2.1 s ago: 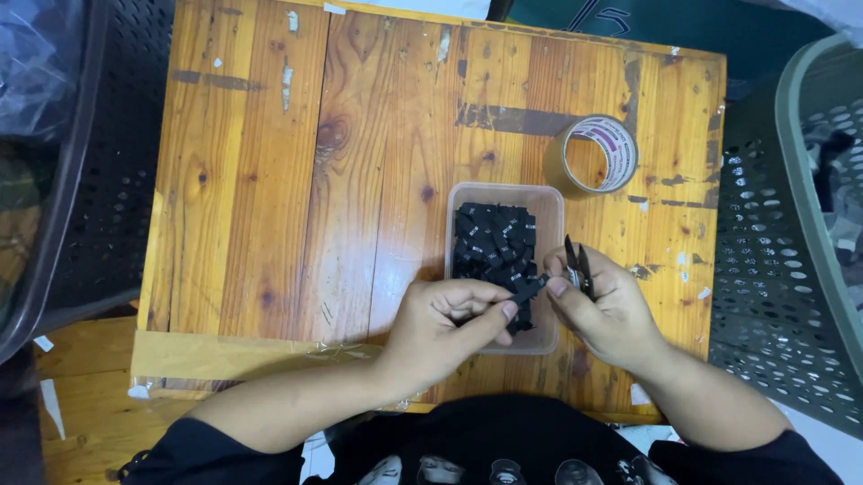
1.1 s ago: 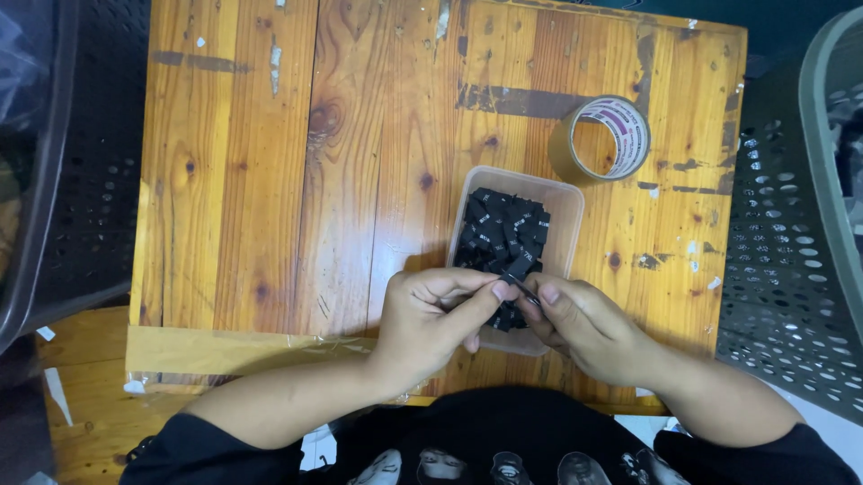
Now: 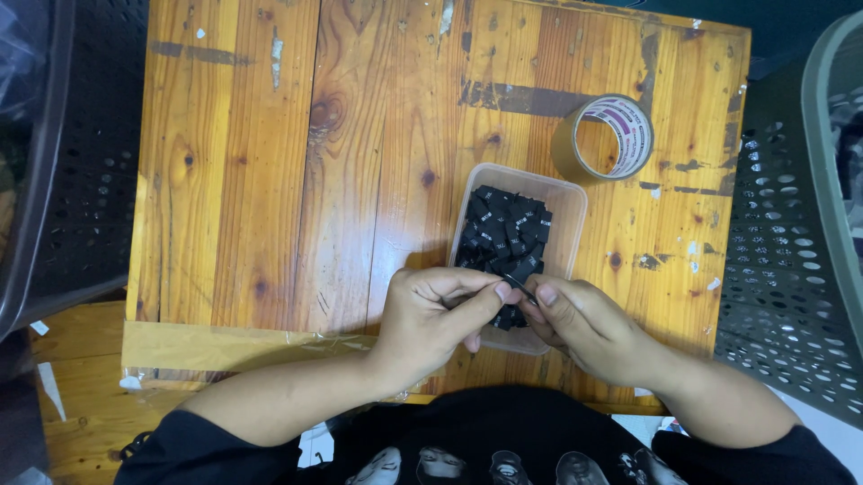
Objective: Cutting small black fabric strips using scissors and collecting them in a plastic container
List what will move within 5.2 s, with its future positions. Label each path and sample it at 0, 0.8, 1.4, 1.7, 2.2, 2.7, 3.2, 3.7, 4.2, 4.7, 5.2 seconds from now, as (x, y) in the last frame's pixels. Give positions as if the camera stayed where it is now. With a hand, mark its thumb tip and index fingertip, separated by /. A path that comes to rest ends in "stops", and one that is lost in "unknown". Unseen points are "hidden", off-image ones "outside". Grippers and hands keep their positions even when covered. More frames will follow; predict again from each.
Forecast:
black thread snip scissors: (526, 292) (526, 292) (524, 292) (567, 284) (587, 296) (582, 276) (549, 293) (604, 263) (631, 246) (596, 271) (608, 254)
long black fabric label strip: (512, 276) (514, 278) (513, 281) (504, 280) (530, 309) (511, 264) (516, 267) (538, 287) (534, 287) (539, 290) (540, 278)
left hand: (499, 290)/(513, 284) (502, 295)/(518, 286) (504, 295)/(519, 289) (497, 287)/(514, 284) (524, 318)/(540, 311) (499, 284)/(509, 274) (506, 286)/(518, 275) (526, 305)/(536, 296) (522, 304)/(530, 292) (528, 307)/(541, 295) (521, 299)/(532, 305)
right hand: (543, 281)/(538, 335) (543, 280)/(537, 334) (540, 280)/(535, 335) (580, 282)/(543, 304) (534, 304)/(531, 301) (601, 259)/(553, 287) (566, 287)/(529, 317) (561, 276)/(553, 268) (586, 255)/(572, 258) (550, 290)/(545, 282) (569, 271)/(560, 265)

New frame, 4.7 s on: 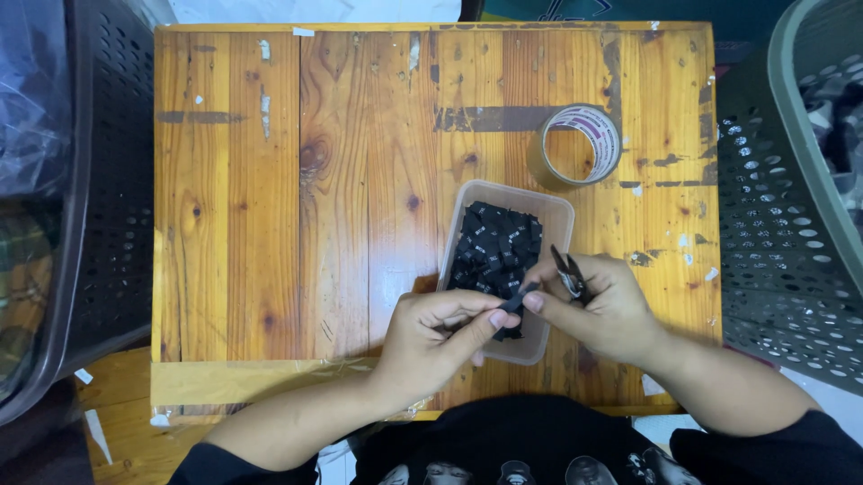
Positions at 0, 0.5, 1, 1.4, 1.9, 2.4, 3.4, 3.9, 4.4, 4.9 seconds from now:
black thread snip scissors: (569, 276) (578, 259) (520, 305) (514, 302) (510, 302) (512, 303) (508, 302) (517, 297) (552, 293) (564, 266)
long black fabric label strip: (515, 300) (513, 289) (489, 281) (494, 286) (491, 290) (493, 291) (492, 291) (487, 291) (508, 310) (512, 297)
left hand: (501, 317)/(515, 305) (494, 311)/(505, 315) (479, 304)/(488, 285) (482, 301)/(495, 293) (481, 305)/(494, 295) (484, 306)/(496, 298) (482, 305)/(494, 296) (477, 298)/(490, 293) (499, 321)/(512, 326) (492, 315)/(503, 313)
right hand: (529, 299)/(523, 292) (544, 279)/(535, 274) (534, 300)/(524, 341) (530, 295)/(529, 342) (525, 295)/(534, 341) (522, 296)/(536, 342) (520, 288)/(535, 349) (532, 282)/(526, 340) (516, 308)/(517, 307) (537, 286)/(540, 295)

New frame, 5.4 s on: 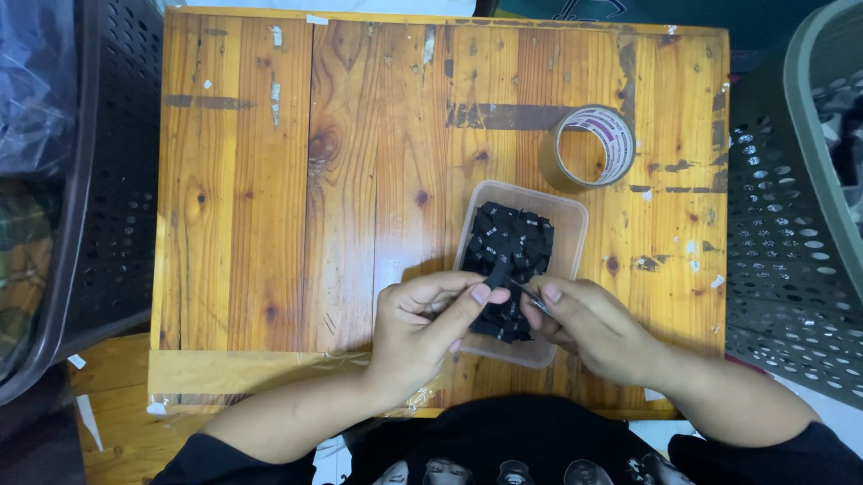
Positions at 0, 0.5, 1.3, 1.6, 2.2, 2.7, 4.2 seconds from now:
black thread snip scissors: (534, 298) (530, 298) (519, 300) (519, 301) (518, 301) (566, 300) (647, 209)
long black fabric label strip: (496, 276) (497, 275) (503, 287) (503, 288) (502, 292) (492, 283) (488, 247)
clear plastic container of black fabric pieces: (518, 272) (518, 272) (518, 272) (518, 272) (518, 272) (518, 272) (576, 284)
left hand: (482, 295)/(495, 284) (482, 294)/(494, 280) (492, 298)/(506, 293) (492, 300)/(507, 297) (494, 303)/(506, 298) (483, 284)/(502, 281) (496, 208)/(501, 204)
right hand: (547, 290)/(531, 335) (543, 290)/(548, 337) (533, 295)/(544, 342) (529, 297)/(541, 341) (528, 296)/(542, 341) (575, 275)/(556, 326) (622, 219)/(656, 218)

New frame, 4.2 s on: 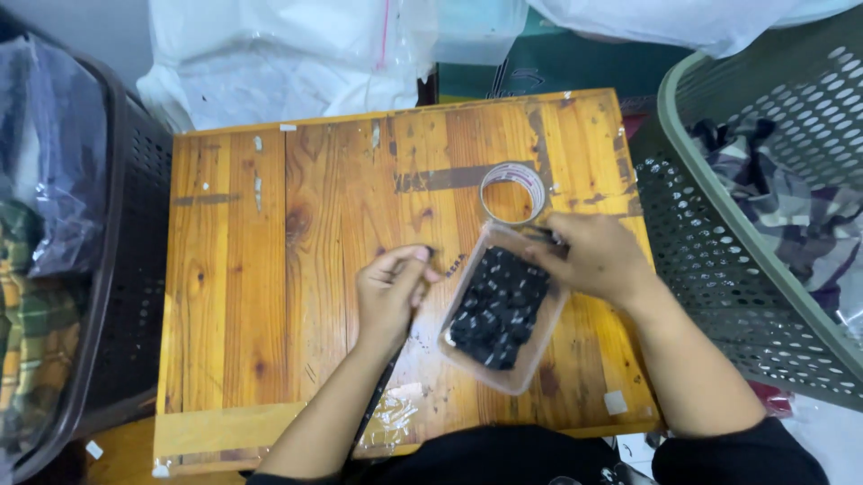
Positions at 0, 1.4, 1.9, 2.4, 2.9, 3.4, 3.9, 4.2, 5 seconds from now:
black thread snip scissors: (547, 238) (510, 249) (529, 336) (509, 283) (498, 294) (514, 252) (483, 256) (488, 231) (477, 289)
long black fabric label strip: (421, 286) (385, 245) (376, 237) (360, 227) (374, 227) (372, 205) (424, 267) (421, 261) (431, 253)
clear plastic container of black fabric pieces: (503, 309) (463, 303) stops
roll of brown packing tape: (512, 195) (510, 199) (518, 285) (490, 282) (492, 273) (504, 245) stops
left hand: (422, 253)/(428, 249) (384, 249)/(387, 240) (375, 241)/(379, 233) (360, 227)/(363, 220) (372, 229)/(375, 222) (371, 208)/(372, 202) (417, 269)/(423, 267) (412, 264)/(423, 261) (422, 266)/(434, 268)
right hand: (529, 249)/(556, 245) (498, 255)/(501, 239) (540, 327)/(514, 335) (463, 321)/(507, 289) (462, 329)/(498, 300) (476, 262)/(507, 256) (420, 280)/(471, 272) (426, 253)/(477, 253) (472, 266)/(454, 305)

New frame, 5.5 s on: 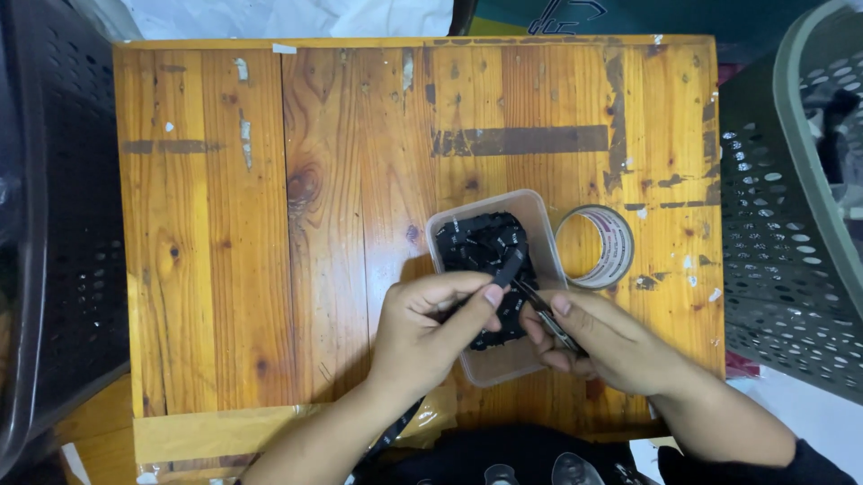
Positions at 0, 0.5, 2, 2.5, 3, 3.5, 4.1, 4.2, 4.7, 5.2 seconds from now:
black thread snip scissors: (546, 317) (539, 317) (534, 314) (532, 311) (528, 308) stops
long black fabric label strip: (508, 269) (517, 281) (519, 286) (517, 286) (515, 287) (513, 287) (513, 287) (510, 290) (507, 298) (506, 300)
left hand: (495, 293)/(508, 292) (509, 299)/(520, 303) (505, 301)/(519, 296) (505, 301)/(521, 299) (506, 301)/(517, 300) (503, 303)/(517, 301) (504, 303)/(517, 304) stops
right hand: (553, 288)/(526, 345) (546, 298)/(543, 347) (542, 287)/(539, 354) (539, 287)/(540, 357) (538, 285)/(542, 357) (539, 287)/(541, 356) (533, 285)/(538, 357) (535, 288)/(543, 358) stops

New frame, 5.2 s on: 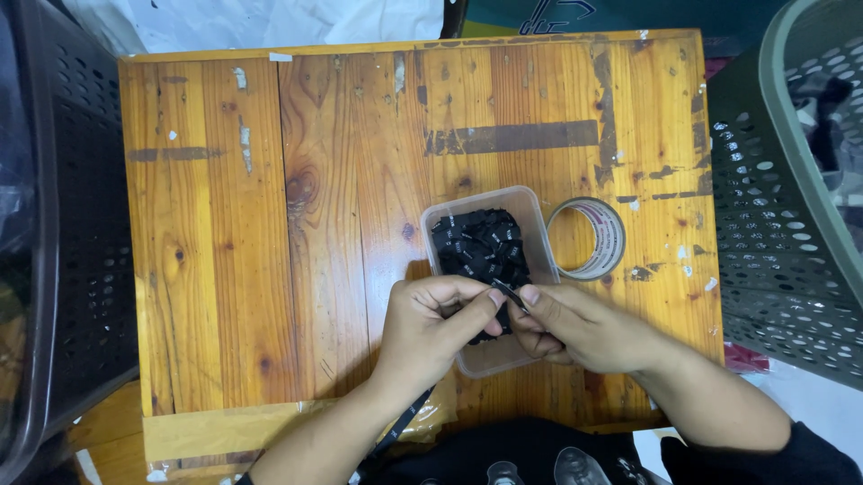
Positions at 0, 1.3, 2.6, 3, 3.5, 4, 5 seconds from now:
black thread snip scissors: (516, 299) (584, 250) (521, 295) (518, 294) (518, 295) (519, 296) (564, 287)
long black fabric label strip: (498, 288) (524, 283) (503, 272) (502, 274) (502, 278) (502, 280) (518, 300)
left hand: (497, 295)/(509, 296) (499, 298)/(510, 294) (492, 282)/(502, 274) (492, 282)/(502, 277) (495, 285)/(505, 277) (497, 291)/(507, 284) (516, 307)/(526, 319)
right hand: (526, 281)/(537, 345) (552, 269)/(543, 268) (532, 286)/(516, 334) (533, 285)/(524, 335) (533, 284)/(530, 334) (533, 284)/(527, 334) (525, 306)/(520, 304)

